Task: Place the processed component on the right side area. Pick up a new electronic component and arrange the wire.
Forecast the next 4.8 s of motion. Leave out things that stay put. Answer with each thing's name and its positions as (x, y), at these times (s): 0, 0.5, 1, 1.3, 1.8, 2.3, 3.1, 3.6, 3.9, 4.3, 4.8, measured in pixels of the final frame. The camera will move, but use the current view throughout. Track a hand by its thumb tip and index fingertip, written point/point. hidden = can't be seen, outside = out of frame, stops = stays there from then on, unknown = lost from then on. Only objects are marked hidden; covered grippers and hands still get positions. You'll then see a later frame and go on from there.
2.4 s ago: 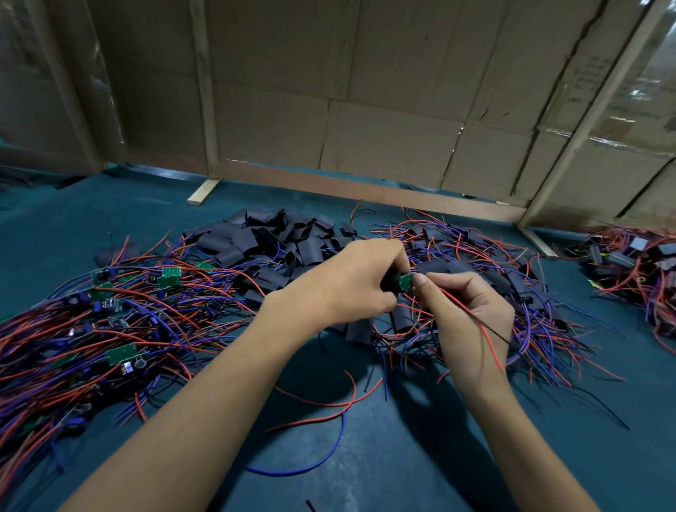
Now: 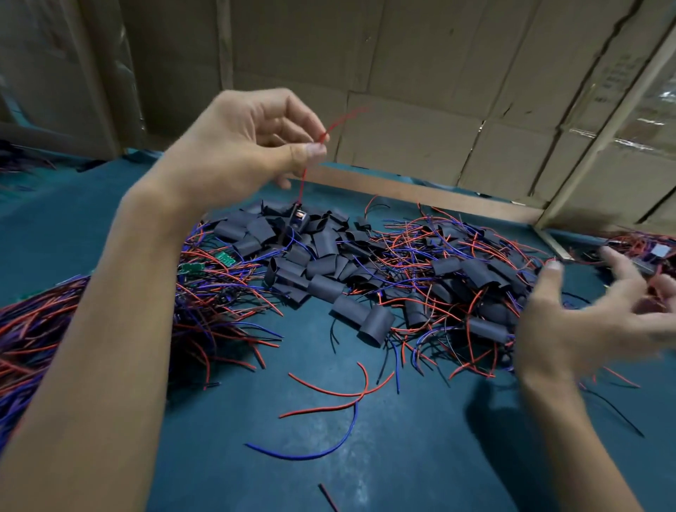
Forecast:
green circuit board with wires: (299, 216) (414, 300) (456, 284) (462, 279) (559, 290) (520, 284) (473, 290) (445, 287) (426, 278) (414, 277) (413, 277)
black sleeve: hidden hidden hidden hidden hidden (383, 237) (402, 248) (414, 279) (407, 277) (396, 275) (398, 276)
left hand: (323, 158)/(322, 146) (414, 229)/(409, 224) (296, 308)/(291, 284) (315, 295)/(297, 281) (400, 260)/(387, 280) (400, 246)/(382, 243) (416, 258)/(399, 243) (380, 267)/(388, 265) (406, 274)/(392, 273) (401, 274)/(380, 271) (405, 278)/(389, 274)

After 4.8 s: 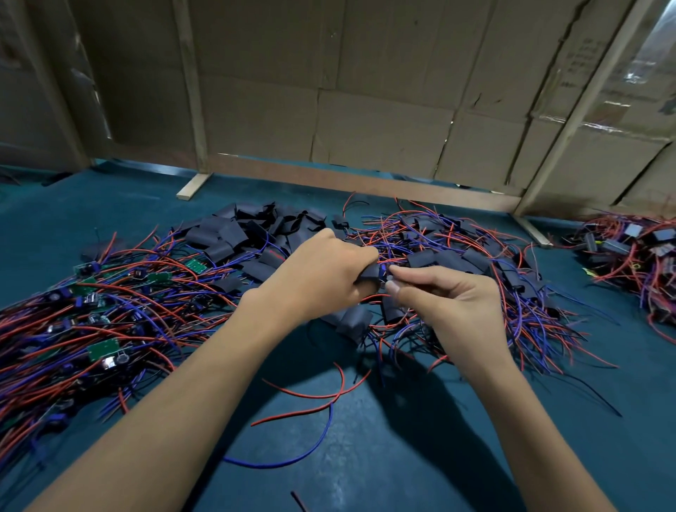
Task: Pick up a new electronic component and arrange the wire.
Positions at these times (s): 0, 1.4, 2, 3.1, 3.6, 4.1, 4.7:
green circuit board with wires: hidden hidden hidden (372, 263) (394, 259) (382, 269) (335, 176)
black sleeve: (354, 322) (354, 322) (358, 303) (395, 325) (416, 324) (410, 326) (413, 292)
left hand: (377, 274)/(359, 271) (210, 290)/(204, 278) (253, 214)/(244, 219) (364, 212)/(367, 229) (396, 258)/(393, 282) (388, 262)/(403, 282) (385, 223)/(370, 203)
right hand: (389, 287)/(392, 271) (364, 302)/(379, 267) (351, 315)/(363, 284) (366, 285)/(347, 294) (385, 275)/(363, 285) (381, 273)/(355, 290) (410, 267)/(406, 262)

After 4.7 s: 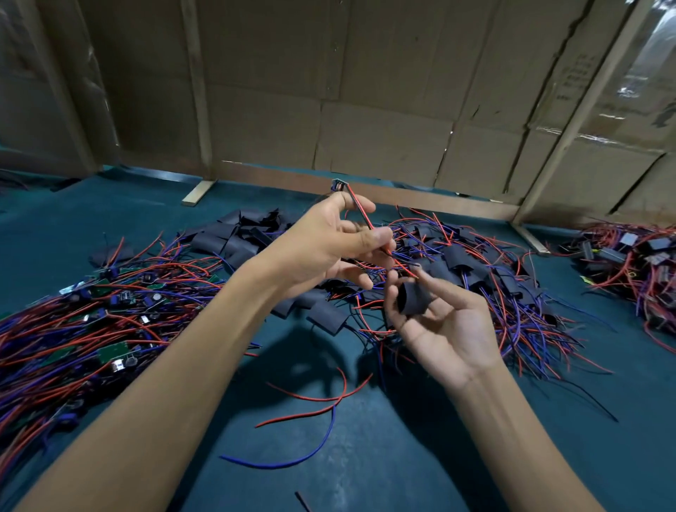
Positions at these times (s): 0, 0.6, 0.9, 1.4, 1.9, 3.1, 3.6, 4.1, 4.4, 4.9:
green circuit board with wires: (338, 186) (342, 169) (383, 180) (376, 185) (393, 206) (348, 266) (309, 232) (300, 223) (318, 219) (294, 209)
black sleeve: (413, 298) (424, 298) (444, 308) (457, 312) (463, 314) (429, 287) (423, 283) (415, 273) (412, 279) (405, 287)
left hand: (386, 231)/(372, 211) (395, 255)/(381, 205) (422, 280)/(410, 229) (424, 281)/(407, 233) (437, 301)/(422, 257) (342, 258)/(373, 277) (311, 236)/(336, 232) (298, 222)/(319, 217) (336, 232)/(340, 212) (332, 227)/(312, 191)
right hand: (410, 274)/(406, 269) (436, 255)/(431, 261) (473, 277)/(459, 281) (476, 273)/(468, 278) (489, 283)/(476, 289) (411, 278)/(416, 269) (405, 283)/(401, 267) (422, 268)/(413, 261) (422, 264)/(402, 264) (412, 264)/(391, 269)

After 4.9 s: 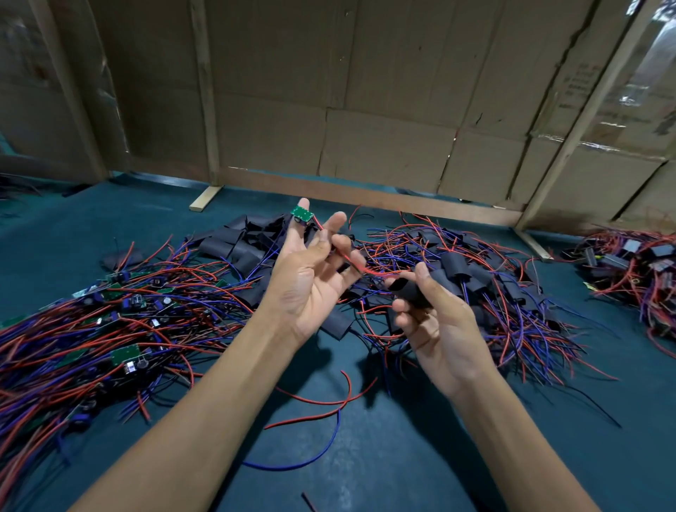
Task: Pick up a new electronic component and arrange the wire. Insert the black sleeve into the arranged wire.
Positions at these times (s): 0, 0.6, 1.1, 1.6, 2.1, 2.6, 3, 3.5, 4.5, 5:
green circuit board with wires: (302, 215) (291, 204) (281, 199) (295, 198) (348, 230) (364, 245) (371, 269) (379, 279) (402, 303) (419, 261)
black sleeve: (410, 292) (389, 305) (377, 309) (373, 307) (374, 294) (374, 304) (371, 303) (386, 301) (409, 314) (418, 269)
left hand: (339, 233)/(320, 198) (321, 224)/(317, 193) (312, 221)/(309, 188) (322, 224)/(324, 192) (367, 257)/(382, 251) (358, 241)/(367, 248) (372, 266)/(380, 262) (377, 278)/(382, 266) (389, 300)/(400, 300) (353, 232)/(366, 240)
right hand: (417, 269)/(396, 274) (392, 279)/(370, 288) (386, 278)/(356, 301) (379, 278)/(354, 297) (373, 294)/(360, 287) (371, 304)/(362, 299) (358, 318)/(352, 306) (368, 310)/(367, 310) (368, 312)/(377, 321) (371, 244)/(394, 284)

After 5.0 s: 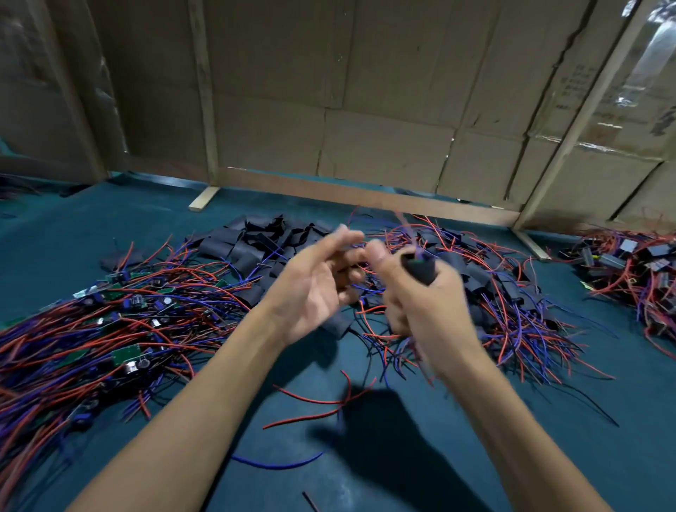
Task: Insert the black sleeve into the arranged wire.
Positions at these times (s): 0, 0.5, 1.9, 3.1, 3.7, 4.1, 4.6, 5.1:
black sleeve: (418, 269) hidden (460, 270) stops
green circuit board with wires: hidden hidden (382, 300) (401, 287) (457, 264) (455, 267) (402, 288) (390, 297)
black sleeve: hidden (282, 303) (266, 225) (298, 260) (331, 283) (340, 289) (358, 295) (382, 299)
left hand: (353, 232)/(367, 241) (280, 321)/(301, 294) (282, 235)/(271, 205) (311, 268)/(298, 242) (342, 297)/(344, 265) (350, 302)/(350, 269) (360, 308)/(366, 274) (372, 295)/(383, 273)
right hand: (371, 244)/(394, 284) (422, 301)/(466, 243) (370, 300)/(368, 307) (390, 298)/(390, 277) (454, 266)/(446, 258) (446, 268)/(445, 260) (400, 296)/(393, 271) (390, 301)/(396, 304)

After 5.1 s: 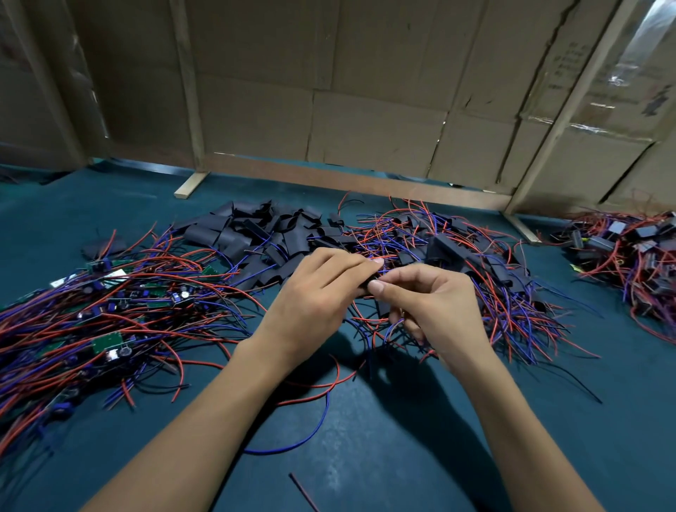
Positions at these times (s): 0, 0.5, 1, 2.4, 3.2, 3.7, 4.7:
green circuit board with wires: (376, 280) (412, 222) hidden hidden hidden hidden hidden
black sleeve: (369, 282) (407, 222) hidden hidden hidden hidden hidden
green circuit board with wires: hidden hidden hidden hidden (284, 221) (237, 236) (348, 274)
black sleeve: hidden hidden hidden (353, 307) (347, 308) (331, 331) (349, 305)
left hand: (359, 278)/(369, 255) (340, 259)/(323, 212) (278, 270)/(276, 270) (181, 307)/(193, 293) (285, 221)/(296, 214) (238, 230)/(243, 209) (341, 259)/(353, 262)
right hand: (376, 283)/(383, 286) (422, 227)/(429, 229) (484, 242)/(487, 244) (333, 303)/(344, 291) (327, 302)/(338, 328) (310, 332)/(332, 338) (332, 301)/(338, 324)

